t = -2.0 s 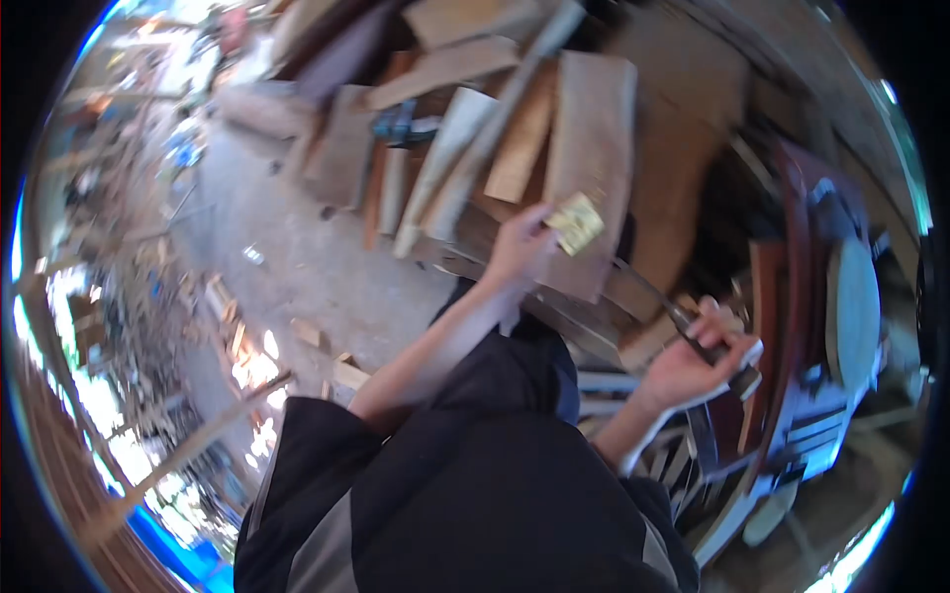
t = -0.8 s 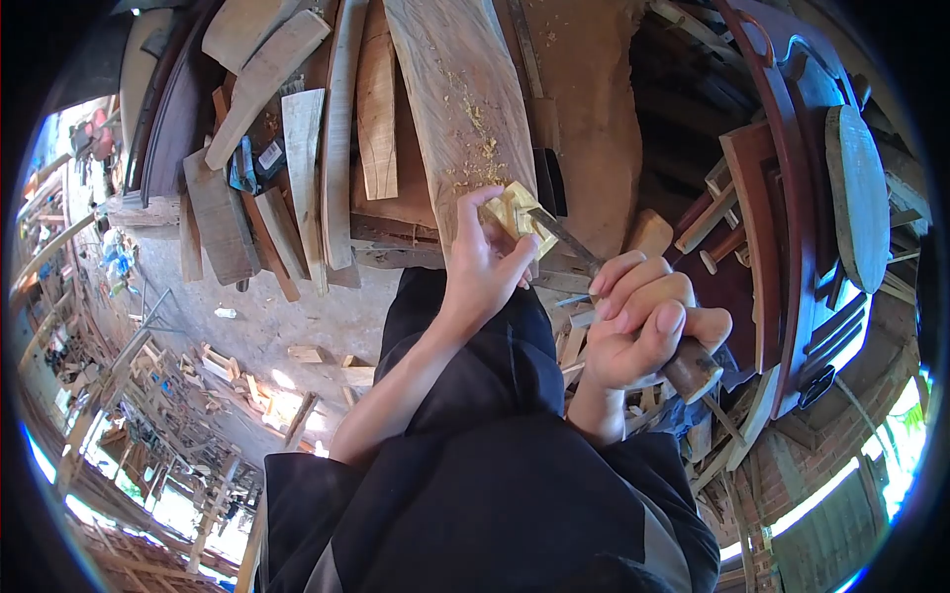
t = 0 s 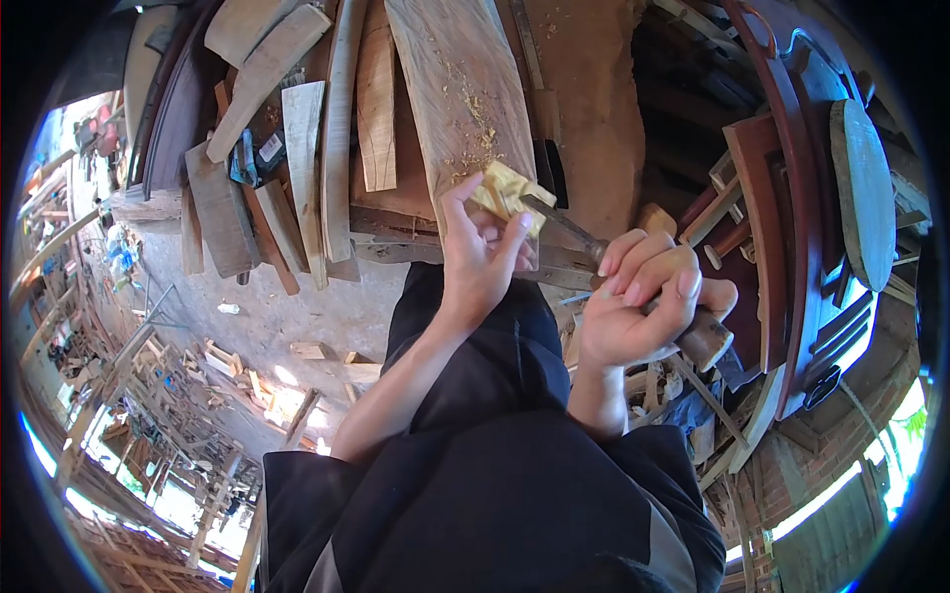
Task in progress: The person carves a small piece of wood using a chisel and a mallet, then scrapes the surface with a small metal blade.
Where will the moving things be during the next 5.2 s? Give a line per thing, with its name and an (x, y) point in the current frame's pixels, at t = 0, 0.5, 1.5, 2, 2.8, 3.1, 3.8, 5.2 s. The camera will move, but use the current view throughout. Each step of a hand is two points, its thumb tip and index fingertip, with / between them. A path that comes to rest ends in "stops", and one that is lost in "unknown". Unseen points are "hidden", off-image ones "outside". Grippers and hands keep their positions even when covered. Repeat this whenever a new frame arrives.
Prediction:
wooden-handled chisel: (606, 254) (631, 271) (575, 269) (555, 222) (516, 283) (525, 275) (564, 250) (486, 292)
left hand: (526, 219)/(483, 181) (516, 238)/(464, 194) (497, 216)/(499, 224) (499, 217)/(494, 235) (499, 217)/(505, 227) (497, 216)/(502, 232) (496, 219)/(500, 235) (483, 222)/(499, 226)
right hand: (692, 270)/(679, 288) (734, 308)/(707, 308) (668, 385)/(656, 278) (641, 273)/(632, 223) (527, 388)/(548, 359) (552, 359)/(572, 343) (654, 264)/(646, 284) (469, 367)/(495, 368)

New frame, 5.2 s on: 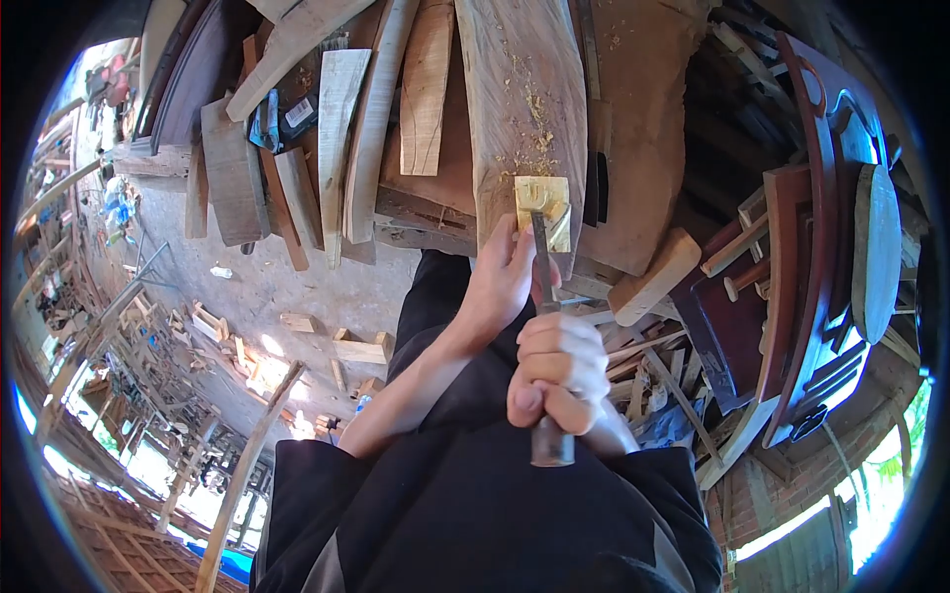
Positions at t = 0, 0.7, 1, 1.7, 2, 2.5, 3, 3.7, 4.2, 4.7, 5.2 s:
small yellow carved wood block: (543, 212) (539, 214) (541, 221) (546, 215) (535, 218) (541, 219) (533, 219) (544, 216) (565, 267) (629, 375) (619, 408)
wooden-handled chisel: (548, 308) (611, 276) (609, 261) (625, 274) (647, 254) (635, 267) (636, 264) (603, 286) (732, 354) (718, 464) (708, 475)
left hand: (527, 226)/(540, 232) (525, 222)/(532, 241) (526, 227)/(528, 250) (532, 216)/(543, 238) (521, 216)/(533, 238) (526, 215)/(537, 237) (514, 216)/(525, 237) (528, 216)/(539, 238) (540, 311)/(551, 311) (580, 502)/(588, 442) (583, 525)/(580, 478)
right hand: (523, 383)/(547, 386) (669, 350)/(669, 326) (638, 317)/(650, 299) (680, 364)/(684, 337) (726, 317)/(717, 294) (712, 334)/(708, 315) (719, 316)/(712, 305) (637, 378)/(644, 357) (726, 317)/(729, 281) (664, 456)/(690, 391) (644, 476)/(677, 409)

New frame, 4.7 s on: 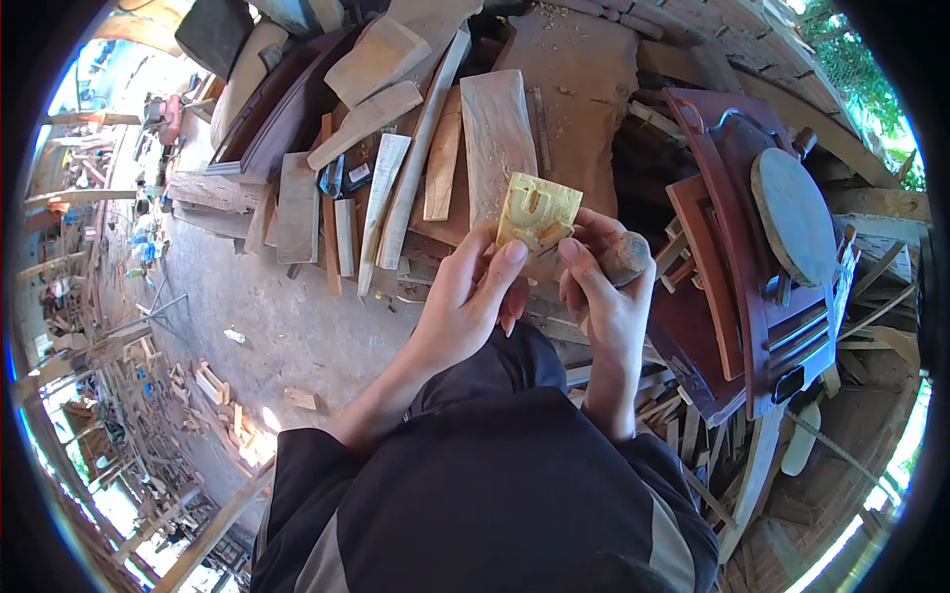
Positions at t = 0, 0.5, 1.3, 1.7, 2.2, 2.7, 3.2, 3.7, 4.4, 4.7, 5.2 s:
small yellow carved wood block: (537, 216) (538, 238) (485, 239) (484, 238) (492, 221) (493, 220) (492, 221) (489, 224) stops
wooden-handled chisel: (617, 264) (617, 278) (574, 275) (490, 223) (467, 199) (451, 195) (482, 208) (473, 192) (472, 182) (484, 186) (474, 184)
wooden block mallet: (598, 295) (598, 295) (598, 295) (598, 295) (598, 295) (598, 295) (598, 295) (598, 295) (618, 289) (636, 264) (501, 146)
left hand: (516, 240)/(526, 253) (528, 275)/(523, 264) (478, 252)/(464, 252) (494, 262)/(469, 246) (507, 241)/(474, 210) (507, 240)/(478, 211) (505, 243)/(480, 214) (477, 210)/(467, 139) (508, 186)/(507, 187) (519, 194)/(516, 196) (506, 189)/(502, 195)
right hand: (566, 242)/(568, 213) (561, 259)/(566, 225) (648, 290)/(598, 268) (547, 216)/(529, 213) (495, 152)/(494, 177) (449, 156)/(469, 175) (458, 191)/(473, 204) (467, 188)/(476, 184) (582, 308)/(609, 321) (612, 296)/(642, 294) (465, 247)/(535, 213)

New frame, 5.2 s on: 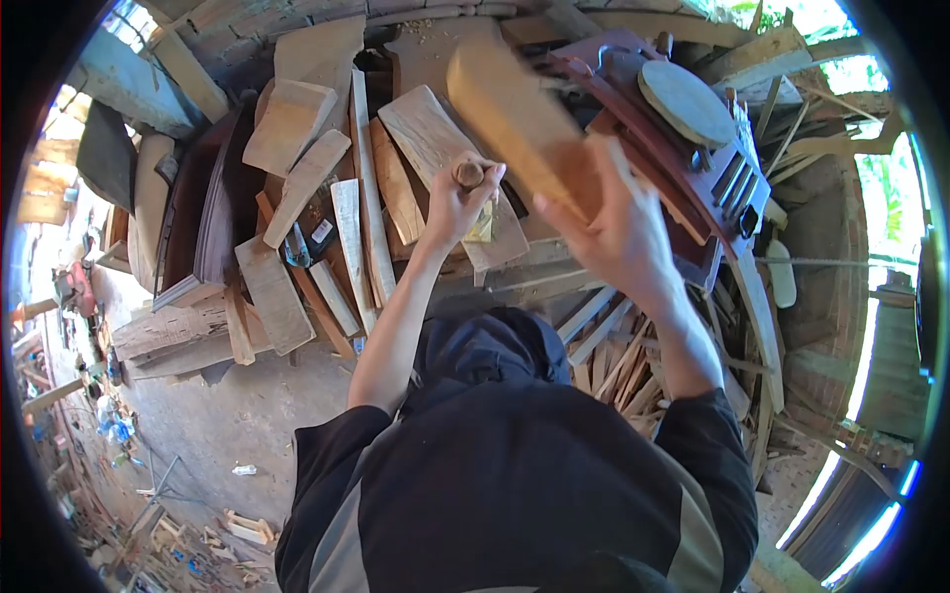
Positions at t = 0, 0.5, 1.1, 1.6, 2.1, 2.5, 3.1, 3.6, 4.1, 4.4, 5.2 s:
wooden-handled chisel: (469, 178) (489, 181) (528, 209) (537, 231) (533, 221) (449, 204) (408, 201) (440, 173) (447, 172) (446, 173) (453, 173)
wooden block mallet: (522, 126) (645, 139) (606, 227) (632, 264) (602, 274) (539, 262) (513, 227) (512, 230) (512, 229) (512, 229) (520, 215)
left hand: (500, 171)/(495, 178) (517, 180)/(513, 180) (562, 213)/(559, 197) (585, 261)/(587, 246) (589, 247)/(592, 226) (472, 189)/(463, 199) (426, 175)/(422, 190) (459, 148)/(452, 164) (467, 149)/(460, 163) (465, 147)/(460, 162) (473, 151)/(465, 165)
right hand: (546, 198)/(580, 158) (574, 227)/(631, 198) (592, 284)/(624, 269) (614, 298)/(627, 282) (595, 297)/(599, 292) (541, 295)/(564, 280) (517, 262)/(540, 248) (514, 266)/(536, 255) (512, 266)/(534, 256) (511, 267)/(533, 256) (526, 254)/(545, 244)

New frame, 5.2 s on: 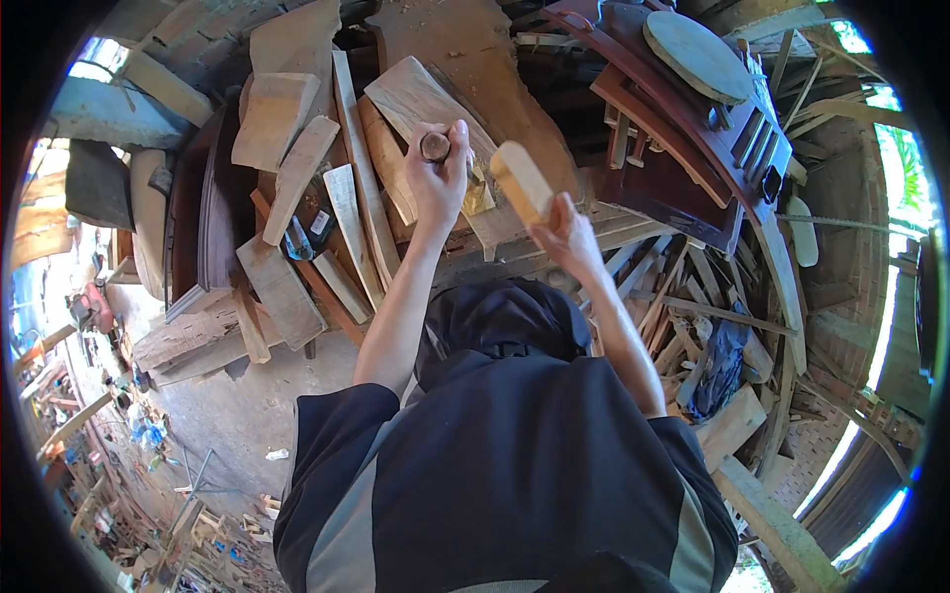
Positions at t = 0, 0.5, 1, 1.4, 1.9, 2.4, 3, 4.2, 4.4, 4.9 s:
wooden-handled chisel: (442, 154) (455, 154) (466, 147) (461, 155) (458, 156) (431, 154) (414, 184) (428, 165) stops
wooden block mallet: (524, 187) (496, 139) (522, 67) (539, 86) (506, 143) (529, 129) (520, 216) stops
left hand: (461, 127)/(454, 143) (474, 133)/(466, 141) (488, 140)/(479, 132) (489, 141)/(481, 137) (486, 148)/(475, 157) (454, 133)/(450, 141) (399, 150)/(402, 166) (441, 134)/(441, 150) stops
right hand: (533, 228)/(554, 215) (539, 196)/(560, 160) (558, 176)/(597, 131) (549, 184)/(597, 151) (542, 202)/(566, 163) (542, 197)/(581, 172) (524, 250)/(551, 230) (524, 252)/(548, 231) stops

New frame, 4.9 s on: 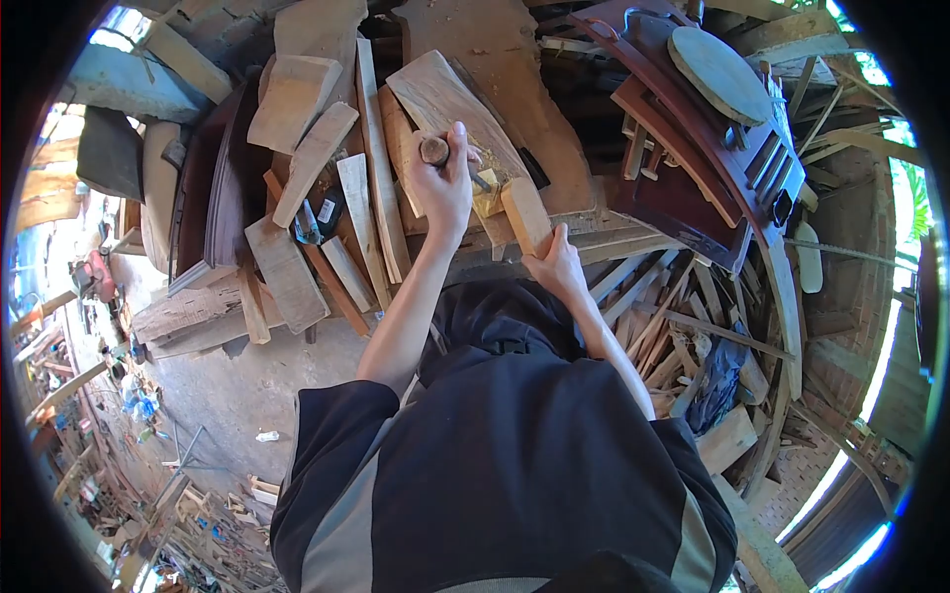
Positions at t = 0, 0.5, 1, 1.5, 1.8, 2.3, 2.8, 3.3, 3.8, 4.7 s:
wooden-handled chisel: (445, 159) (460, 154) (527, 184) (542, 193) (547, 196) (549, 203) (536, 187) (521, 183) (513, 181) (525, 182)
wooden block mallet: (527, 218) (526, 219) (652, 232) (626, 244) (648, 265) (666, 265) (630, 252) (617, 243) (610, 230) (641, 180)
left hand: (462, 127)/(455, 149) (483, 132)/(476, 145) (581, 172)/(565, 174) (600, 199)/(590, 193) (603, 213)/(601, 198) (600, 226)/(602, 208) (605, 183)/(590, 179) (588, 173)/(571, 166) (578, 168)/(559, 161) (593, 174)/(573, 166)
right hand: (526, 256)/(554, 237) (525, 256)/(552, 236) (617, 265)/(653, 240) (611, 270)/(634, 259) (625, 272)/(633, 261) (659, 270)/(664, 261) (623, 265)/(630, 257) (610, 255)/(618, 245) (601, 240)/(614, 231) (596, 231)/(631, 200)

